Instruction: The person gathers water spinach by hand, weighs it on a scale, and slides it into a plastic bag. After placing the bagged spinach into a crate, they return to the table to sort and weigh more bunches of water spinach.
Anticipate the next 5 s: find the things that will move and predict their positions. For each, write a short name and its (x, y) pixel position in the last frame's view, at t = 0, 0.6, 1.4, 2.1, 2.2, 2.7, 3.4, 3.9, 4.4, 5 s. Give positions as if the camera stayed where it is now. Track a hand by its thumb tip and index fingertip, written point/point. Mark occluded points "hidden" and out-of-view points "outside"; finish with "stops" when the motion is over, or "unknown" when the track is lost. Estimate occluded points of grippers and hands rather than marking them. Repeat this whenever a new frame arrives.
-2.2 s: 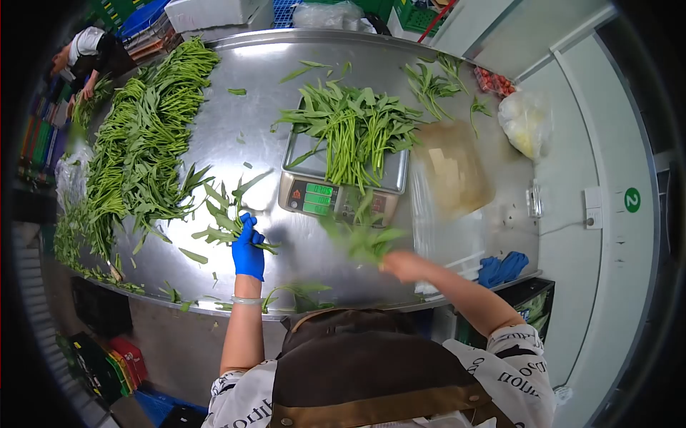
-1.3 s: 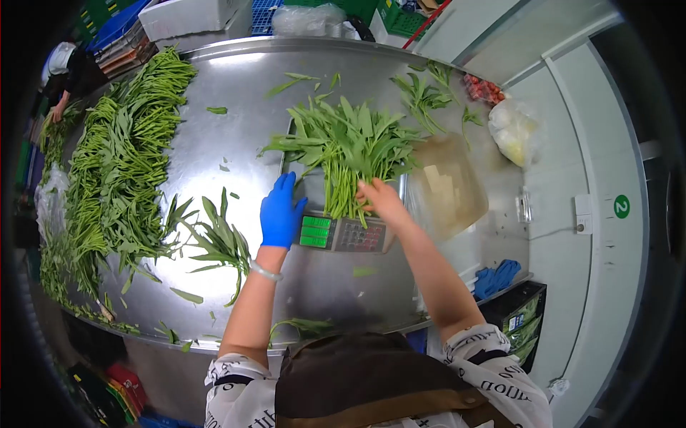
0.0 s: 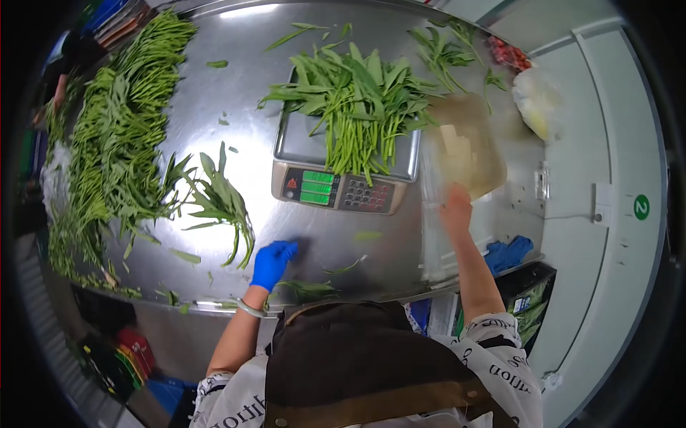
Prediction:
bunch of water spinach: (352, 107) (352, 107) (352, 107) (403, 89) (434, 99) (451, 191) (455, 194) (452, 248) (456, 262) (508, 287)
translucent tan plastic sheet: (466, 148) (451, 201) (455, 201) (455, 201) (455, 201) (455, 201) (471, 235) (442, 252) (448, 258) (509, 286)
left hand: (294, 248)/(294, 252) (271, 221)/(272, 211) (342, 156)/(329, 129) (402, 118)/(391, 107) (433, 145)/(418, 127) (444, 212)/(432, 206) (427, 220)/(425, 218) (422, 252)/(427, 235) (414, 271)/(427, 251) (467, 249)/(469, 244)
right hand: (445, 199)/(453, 185) (427, 229)/(431, 223) (402, 95)/(397, 104) (436, 132)/(453, 118) (462, 158)/(479, 143) (460, 224)/(460, 214) (498, 223)/(497, 219) (434, 266)/(437, 264) (439, 268)/(437, 251) (514, 297)/(519, 276)

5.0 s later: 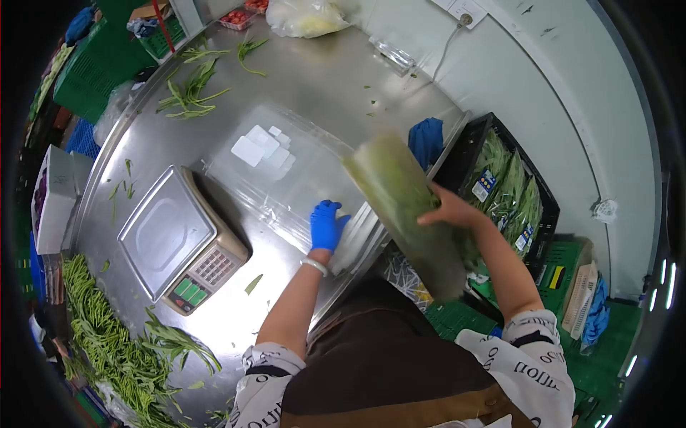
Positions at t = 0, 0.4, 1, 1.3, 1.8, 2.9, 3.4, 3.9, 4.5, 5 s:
bunch of water spinach: (409, 214) (400, 266) (377, 261) (351, 244) (309, 271) (309, 331) (305, 337) (303, 342) (305, 296) (331, 295)
translucent tan plastic sheet: (405, 214) (391, 268) (368, 255) (341, 233) (272, 255) (321, 287) (330, 219) (335, 108) (284, 144) (284, 144)
clear plastic bag with label: (295, 187) (314, 187) (321, 176) (316, 174) (291, 240) (318, 362) (305, 341) (308, 368) (323, 319) (345, 312)
left hand: (342, 214)/(338, 208) (325, 211)/(328, 209) (366, 214)/(369, 206) (317, 208)/(309, 196) (276, 294)/(295, 282) (253, 369)/(276, 379) (276, 368)/(314, 378) (265, 384)/(305, 398) (330, 378)/(338, 368) (349, 359)/(352, 354)
right hand: (417, 224)/(415, 186) (405, 257)/(397, 245) (369, 225)/(360, 222) (351, 212)/(345, 207) (362, 283)/(352, 264) (383, 328)/(386, 331) outside (381, 311)/(356, 287) (399, 323)/(395, 321) (373, 363)/(369, 363)

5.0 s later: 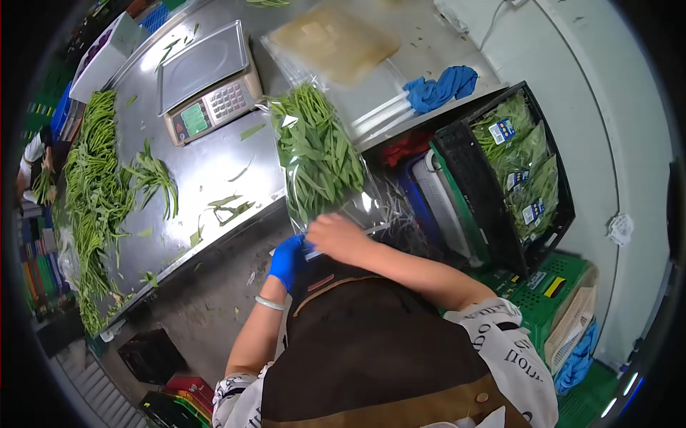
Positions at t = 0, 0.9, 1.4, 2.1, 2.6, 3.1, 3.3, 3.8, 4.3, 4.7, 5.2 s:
bunch of water spinach: (316, 153) (314, 148) (303, 144) (304, 127) (491, 82) (613, 183) (586, 200) (564, 220) (542, 208) (559, 215) hidden
clear plastic bag with label: (322, 169) (318, 164) (303, 144) (304, 127) (491, 82) (613, 183) (586, 200) (564, 220) (542, 208) (559, 215) hidden
left hand: (301, 239)/(308, 237) (293, 236)/(299, 220) (269, 193)/(273, 209) (267, 182)/(270, 184) (292, 129)/(300, 94) (502, 142)/(497, 139) (550, 180)/(547, 165) (445, 181)/(443, 174) (372, 194)/(365, 189) (271, 245)/(269, 241) (151, 252)/(156, 250)
right hand: (324, 242)/(319, 237) (371, 206)/(366, 198) (366, 174)/(364, 182) (331, 190)/(329, 169) (430, 106)/(425, 84) (523, 196)/(523, 180) (557, 231)/(553, 224) (549, 233)/(556, 241) (524, 213)/(540, 211) (380, 165)/(376, 155) (166, 197)/(178, 183)

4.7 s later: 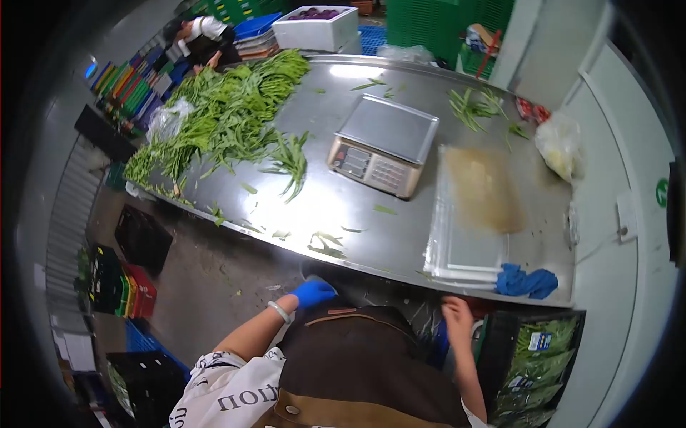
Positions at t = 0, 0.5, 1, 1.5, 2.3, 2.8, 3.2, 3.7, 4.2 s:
bunch of water spinach: (289, 160) (286, 158) (266, 134) (178, 159) (202, 153) (206, 155) (193, 149) (198, 149) (212, 135)
left hand: (334, 295)/(332, 290) (244, 207)/(248, 209) (240, 182)/(246, 180) (195, 154)/(201, 154) (214, 164)/(222, 163) (216, 169)/(221, 174) (204, 163)/(214, 164) (208, 155)/(216, 156) (219, 159)/(224, 160)
right hand: (446, 311)/(449, 302) (289, 188)/(306, 189) (269, 147)/(273, 147) (228, 151)/(236, 142) (218, 162)/(220, 159) (214, 165)/(218, 168) (205, 164)/(209, 166) (260, 140)/(259, 139) (221, 140)/(220, 138)

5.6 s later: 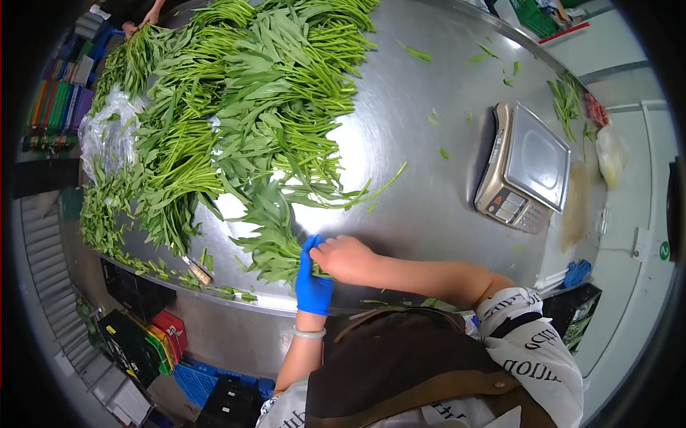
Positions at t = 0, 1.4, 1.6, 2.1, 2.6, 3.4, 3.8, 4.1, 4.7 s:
bunch of water spinach: (279, 246) (245, 277) (232, 265) (262, 205) (258, 196) (265, 191) (255, 194) (257, 210) (234, 228)
left hand: (299, 255)/(310, 240) (264, 283)/(265, 271) (265, 256)/(264, 248) (293, 176)/(291, 172) (279, 189)/(281, 181) (281, 189)/(276, 180) (283, 195)/(277, 184) (286, 222)/(284, 212) (286, 276)/(273, 259)
right hand: (324, 260)/(320, 254) (299, 248)/(297, 240) (301, 202)/(298, 197) (299, 144)/(300, 124) (291, 186)/(287, 160) (307, 189)/(305, 178) (272, 196)/(283, 181) (277, 241)/(280, 211) (320, 254)/(301, 237)

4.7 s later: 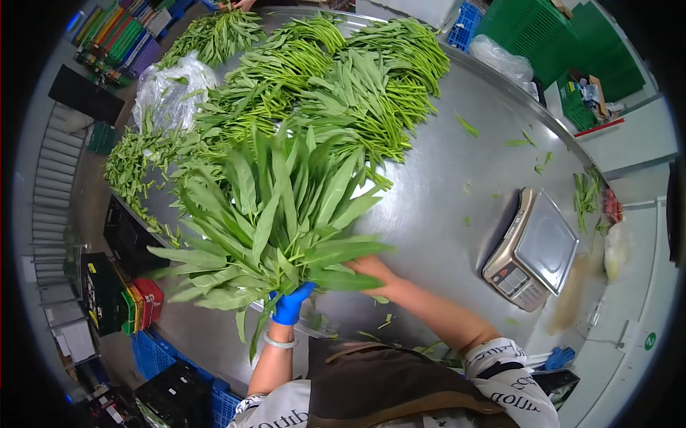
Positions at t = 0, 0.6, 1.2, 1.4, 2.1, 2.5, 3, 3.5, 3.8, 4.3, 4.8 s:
bunch of water spinach: (273, 225) (326, 271) (602, 240) (596, 238) (552, 235) (547, 242) (547, 242) (547, 242) (547, 242) (547, 242) hidden
translucent tan plastic sheet: (571, 293) (571, 293) (571, 293) (571, 293) (576, 295) (571, 290) (540, 329) stops
large heap of water spinach: (370, 91) (370, 91) (370, 91) (370, 91) (370, 91) (370, 91) (370, 91) (370, 91) (369, 94) (371, 115) (366, 115)
left hand: (309, 281)/(302, 263) (340, 297)/(339, 280) (584, 293)/(584, 278) (584, 281)/(585, 271) (548, 244)/(543, 240) (554, 258)/(543, 254) (414, 339)/(406, 337) (339, 194)/(343, 190) (363, 126)/(359, 125) (375, 118)/(373, 113) (371, 126)/(370, 124)
right hand: (344, 273)/(333, 253) (426, 307)/(429, 295) (594, 288)/(601, 276) (586, 270)/(590, 260) (556, 306)/(569, 296) (553, 314)/(558, 309) (507, 353)/(514, 341) (471, 272)/(471, 251) (442, 75)/(441, 51) (417, 32)/(421, 39) (406, 82)/(401, 92)

